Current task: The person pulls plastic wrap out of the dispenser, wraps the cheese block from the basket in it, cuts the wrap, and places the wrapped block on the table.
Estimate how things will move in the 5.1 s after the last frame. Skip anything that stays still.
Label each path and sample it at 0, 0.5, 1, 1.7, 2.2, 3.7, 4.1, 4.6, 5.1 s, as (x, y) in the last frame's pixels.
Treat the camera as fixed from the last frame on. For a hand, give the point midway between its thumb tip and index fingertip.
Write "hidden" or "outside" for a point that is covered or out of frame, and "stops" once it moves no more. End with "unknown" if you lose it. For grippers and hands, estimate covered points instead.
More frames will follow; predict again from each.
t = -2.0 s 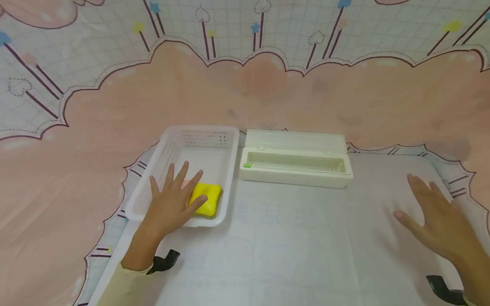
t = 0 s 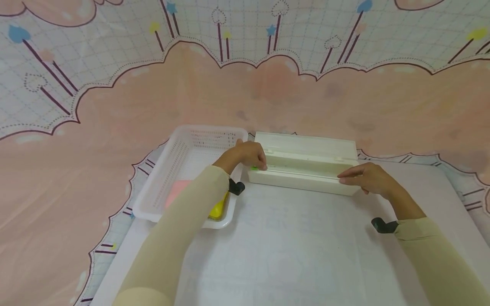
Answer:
left hand: (260, 168) (258, 162) (258, 154) (257, 155) (257, 153) (257, 155) (257, 155) (255, 158) (253, 163)
right hand: (334, 179) (333, 175) (332, 173) (330, 171) (327, 172) (332, 172) (335, 170) (344, 168) (349, 174)

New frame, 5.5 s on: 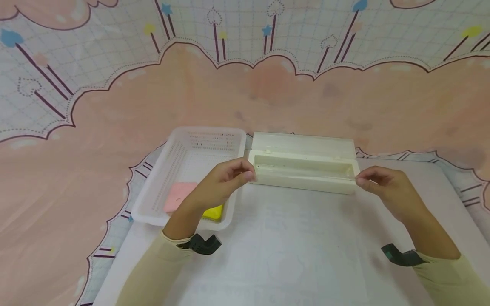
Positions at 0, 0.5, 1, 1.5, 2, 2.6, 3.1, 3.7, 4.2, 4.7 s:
clear plastic wrap sheet: (305, 175) (307, 172) (307, 175) (308, 181) (306, 211) (301, 231) (300, 226) (300, 229) stops
left hand: (249, 178) (250, 168) (244, 177) (233, 191) (233, 233) (250, 270) (254, 264) (255, 252) (252, 256) (256, 249)
right hand: (351, 179) (355, 174) (362, 180) (374, 188) (376, 227) (345, 265) (333, 267) (332, 253) (332, 259) (334, 250)

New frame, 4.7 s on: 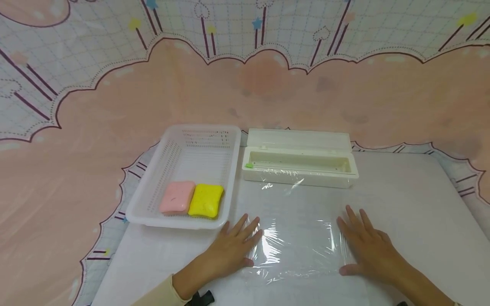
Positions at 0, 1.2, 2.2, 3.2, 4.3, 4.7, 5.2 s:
yellow cheese block: (206, 201) (206, 201) (206, 202) (206, 195) (279, 206) (292, 222) (294, 224)
left hand: (253, 247) (234, 238) (205, 187) (198, 182) (271, 190) (289, 206) (290, 208)

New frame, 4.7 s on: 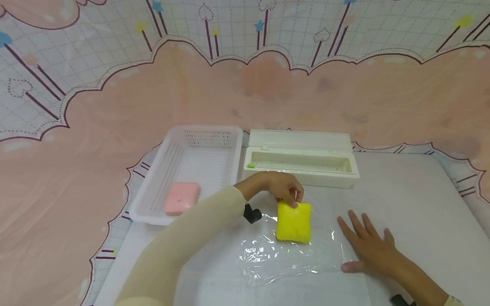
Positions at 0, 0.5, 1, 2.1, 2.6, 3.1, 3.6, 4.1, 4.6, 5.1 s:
clear plastic wrap sheet: (296, 231) (296, 231) (296, 231) (296, 223) (295, 217) (295, 209) stops
left hand: (291, 206) (292, 208) (292, 209) (244, 271) (245, 257) (246, 225) (247, 211) (252, 209) (282, 235) (283, 228)

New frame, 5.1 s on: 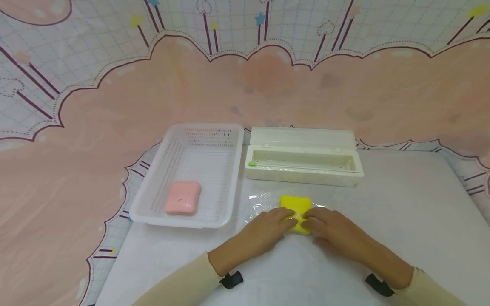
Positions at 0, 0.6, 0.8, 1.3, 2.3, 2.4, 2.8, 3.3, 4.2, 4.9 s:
yellow cheese block: (296, 213) (296, 210) (298, 203) (300, 186) (299, 189) (300, 189) (299, 184) stops
clear plastic wrap sheet: (297, 206) (297, 202) (298, 197) (300, 185) (299, 188) (300, 188) (299, 184) (300, 184) (295, 187) (295, 187)
left hand: (285, 228) (284, 214) (288, 206) (287, 184) (285, 179) (285, 179) (283, 177) (286, 178) (258, 173) (248, 169)
right hand: (303, 233) (300, 220) (301, 206) (300, 188) (300, 181) (300, 181) (303, 179) (302, 180) (280, 164) (251, 163)

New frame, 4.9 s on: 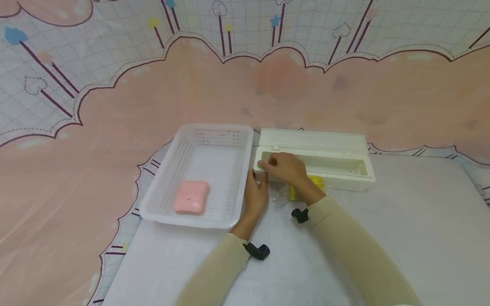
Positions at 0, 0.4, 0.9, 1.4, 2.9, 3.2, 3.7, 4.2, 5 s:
green slide cutter: (261, 165) (261, 165) (265, 165) (272, 166) (332, 170) (347, 173) (369, 175) stops
left hand: (257, 170) (257, 170) (257, 171) (257, 171) (257, 171) (257, 171) (257, 171) (264, 173) (292, 183)
right hand: (259, 165) (260, 165) (263, 165) (271, 165) (333, 171) (347, 172) (368, 172) (344, 178) (312, 185)

